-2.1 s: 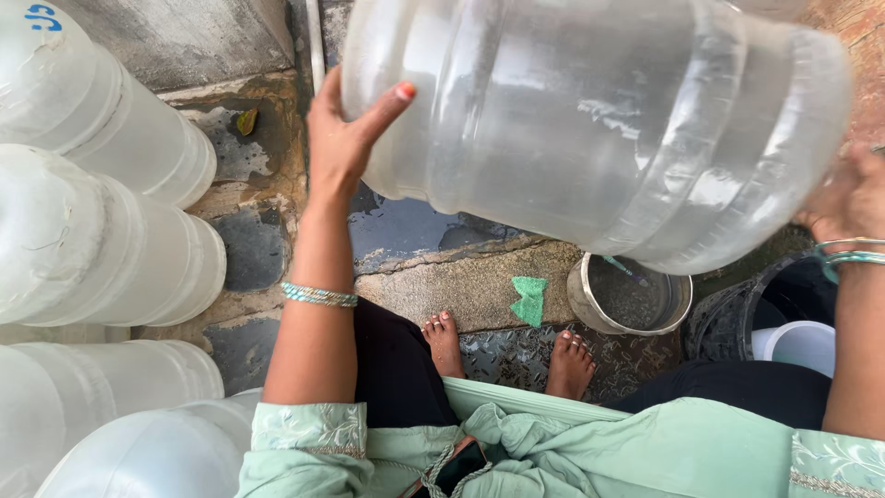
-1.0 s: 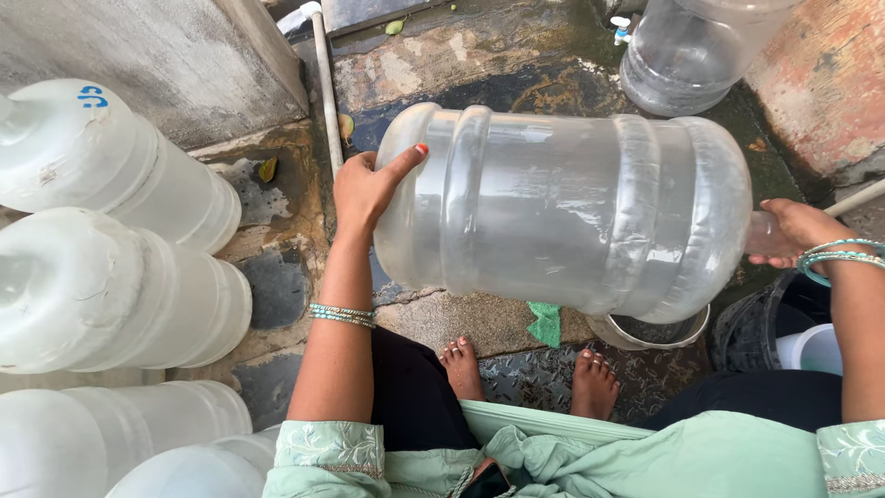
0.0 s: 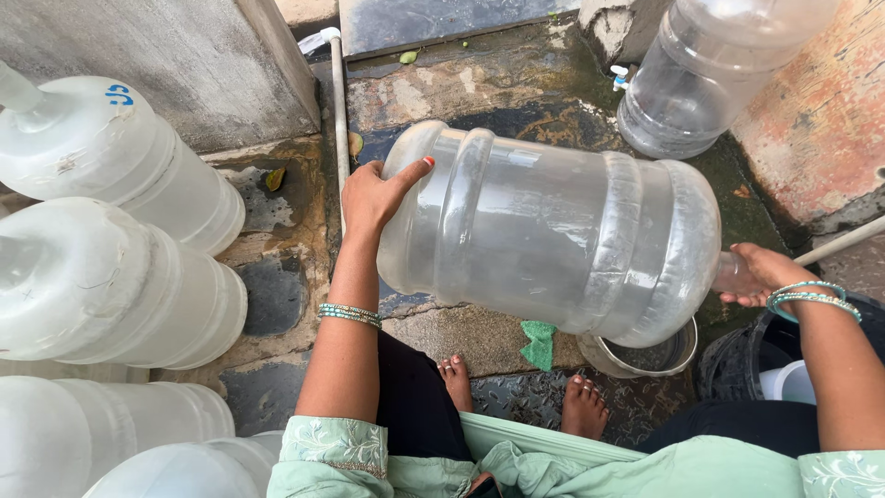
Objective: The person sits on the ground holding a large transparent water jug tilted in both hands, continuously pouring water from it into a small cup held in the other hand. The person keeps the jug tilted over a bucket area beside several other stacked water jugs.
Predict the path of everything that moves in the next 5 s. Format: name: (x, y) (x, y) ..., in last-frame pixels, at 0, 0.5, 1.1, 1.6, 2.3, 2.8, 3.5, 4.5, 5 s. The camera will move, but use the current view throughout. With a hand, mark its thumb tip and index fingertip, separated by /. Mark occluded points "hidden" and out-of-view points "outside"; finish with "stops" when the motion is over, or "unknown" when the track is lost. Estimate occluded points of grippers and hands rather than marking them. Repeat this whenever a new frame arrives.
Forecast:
large transparent ribbed water jug: (550, 231) (545, 234) (555, 238) (548, 237) (557, 231) (609, 158) (563, 205) (562, 225) (563, 225)
left hand: (427, 169)/(395, 187) (427, 168)/(393, 188) (433, 177)/(404, 197) (431, 176)/(398, 195) (436, 168)/(411, 176) (391, 132)/(393, 112) (441, 174)/(424, 156) (432, 177)/(418, 181) (435, 179)/(416, 182)
right hand: (735, 248)/(721, 260) (734, 251)/(719, 275) (749, 257)/(734, 280) (752, 252)/(738, 274) (758, 234)/(740, 247) (843, 185)/(800, 170) (771, 234)/(749, 249) (756, 252)/(743, 267) (758, 252)/(747, 271)

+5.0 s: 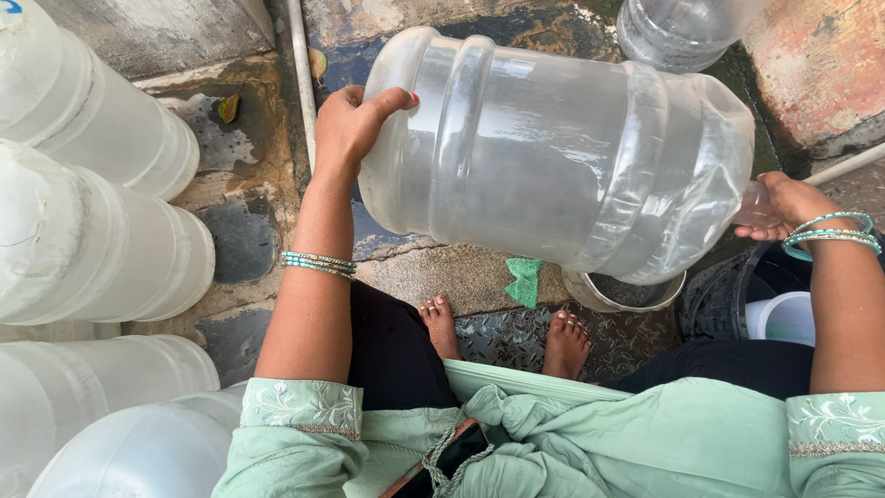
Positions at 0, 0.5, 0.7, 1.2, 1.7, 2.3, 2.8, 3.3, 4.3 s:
large transparent ribbed water jug: (556, 155) (562, 171) (559, 165) (556, 165) (541, 171) (600, 104) (576, 160) (600, 128) (572, 190)
left hand: (405, 103)/(384, 107) (412, 105)/(386, 122) (409, 103)/(385, 120) (402, 96)/(381, 110) (403, 99)/(371, 117) (289, 29)/(342, 48) (410, 90)/(407, 92) (403, 102)/(385, 37) (430, 118)/(399, 129)
right hand: (764, 180)/(748, 200) (762, 187)/(742, 211) (769, 182)/(751, 207) (764, 166)/(732, 202) (770, 157)/(731, 205) (854, 134)/(817, 128) (801, 146)/(772, 173) (840, 136)/(804, 141) (774, 182)/(758, 207)

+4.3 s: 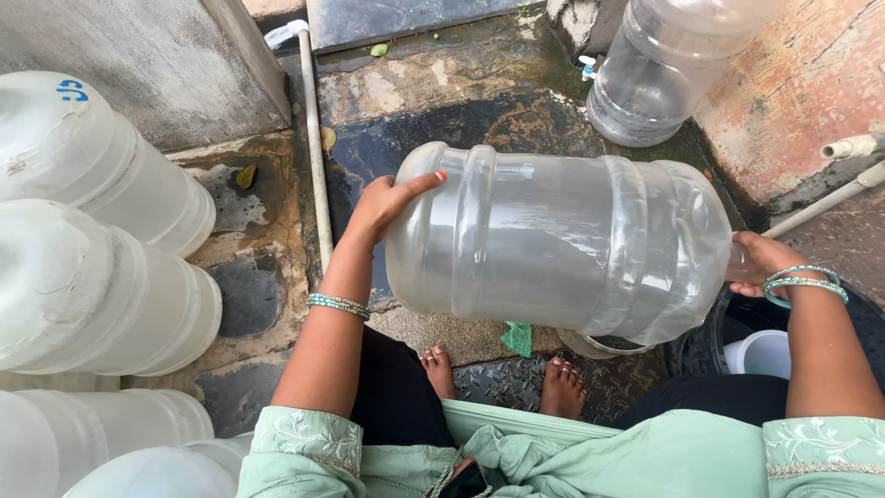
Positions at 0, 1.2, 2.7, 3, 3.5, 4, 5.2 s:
left hand: (435, 181)/(407, 191) (453, 176)/(411, 189) (466, 179)/(436, 196) stops
right hand: (733, 235)/(724, 258) (720, 249)/(714, 272) (738, 248)/(725, 269) stops

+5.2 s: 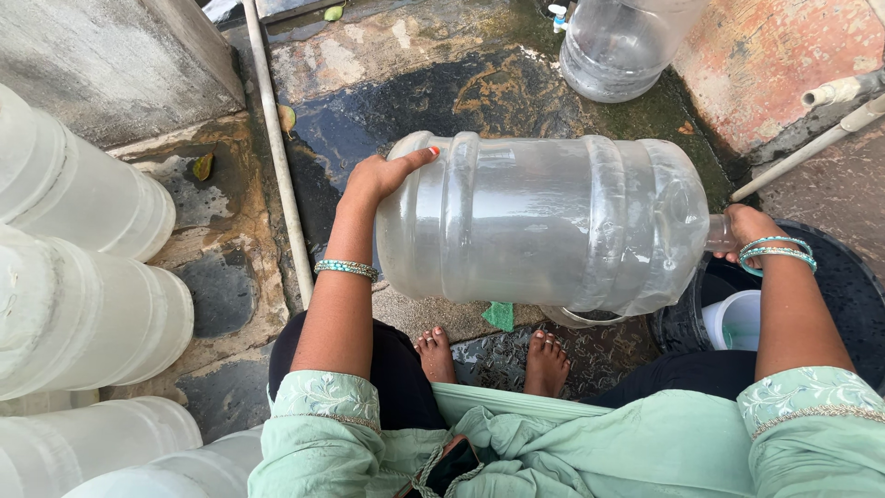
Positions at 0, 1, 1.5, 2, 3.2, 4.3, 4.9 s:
large transparent ribbed water jug: (541, 223) (545, 189) (531, 171) (541, 121) (525, 163) (570, 127) (555, 92)
left hand: (432, 156)/(396, 176) (415, 144)/(367, 137) (392, 117)/(364, 116) (343, 103)/(330, 83) (349, 133)/(335, 122) (357, 112)/(345, 66) (293, 79)/(288, 44)
right hand: (729, 208)/(716, 230) (759, 177)/(734, 200) (734, 183)/(712, 199) (802, 151)/(786, 161) (809, 137)/(759, 155) (800, 155)/(757, 157) (860, 151)/(829, 149)

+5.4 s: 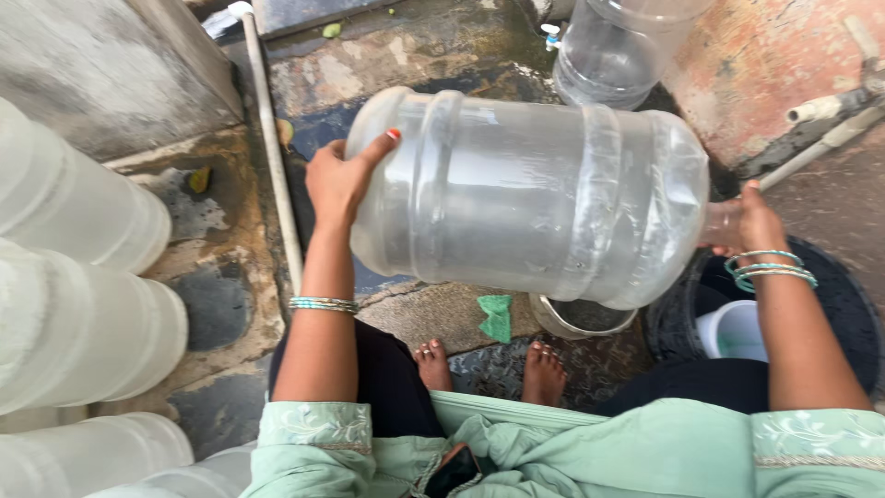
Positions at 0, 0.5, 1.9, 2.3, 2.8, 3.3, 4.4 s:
large transparent ribbed water jug: (527, 198) (546, 141) (539, 157) (538, 179) (570, 152) (532, 208) (524, 229)
left hand: (394, 138)/(349, 143) (341, 120)/(337, 105) (352, 138)/(354, 118) (375, 148)/(365, 136) (282, 137)/(348, 120) (417, 165)/(389, 158) (430, 180)/(404, 177)
right hand: (752, 182)/(719, 207) (778, 170)/(720, 175) (751, 181)/(714, 177) (749, 181)/(697, 195) (791, 185)/(773, 168) (714, 216)/(698, 233) (698, 247)/(686, 268)

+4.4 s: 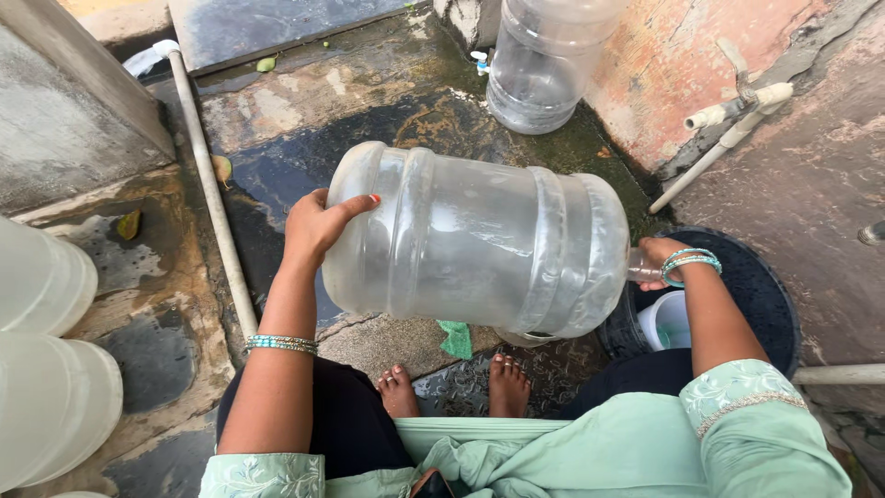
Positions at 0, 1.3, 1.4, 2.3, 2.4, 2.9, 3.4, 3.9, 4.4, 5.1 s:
large transparent ribbed water jug: (474, 242) (476, 246) (476, 247) (477, 242) (481, 242) (491, 231) (497, 167) (487, 194) (489, 205) (497, 214)
left hand: (371, 202)/(346, 202) (362, 181)/(322, 198) (362, 180)/(321, 197) (364, 180)/(331, 198) (366, 180)/(334, 197) (376, 179)/(343, 192) (334, 162)/(310, 126) (349, 165)/(310, 160) (351, 166)/(321, 167) (359, 169)/(320, 173)
right hand: (638, 242)/(631, 264) (646, 232)/(642, 254) (647, 233)/(643, 255) (648, 233)/(641, 246) (649, 234)/(642, 248) (661, 228)/(652, 247) (690, 184)/(663, 185) (676, 190)/(661, 203) (674, 200)/(659, 214) (672, 207)/(664, 216)

